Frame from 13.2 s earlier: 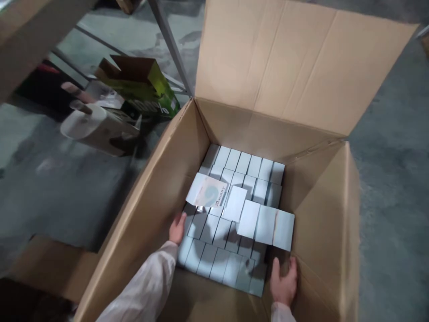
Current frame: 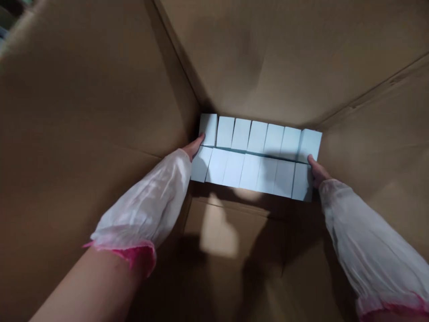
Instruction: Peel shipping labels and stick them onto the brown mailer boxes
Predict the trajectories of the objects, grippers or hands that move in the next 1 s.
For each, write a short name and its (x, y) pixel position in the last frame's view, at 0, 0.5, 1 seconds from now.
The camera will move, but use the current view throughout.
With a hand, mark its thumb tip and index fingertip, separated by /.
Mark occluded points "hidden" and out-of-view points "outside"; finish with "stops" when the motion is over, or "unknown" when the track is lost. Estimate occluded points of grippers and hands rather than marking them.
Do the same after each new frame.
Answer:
bunch of small white boxes: (255, 156) (256, 160) (269, 158)
left hand: (205, 134)/(209, 146) (215, 145)/(213, 152) (231, 140)/(224, 139)

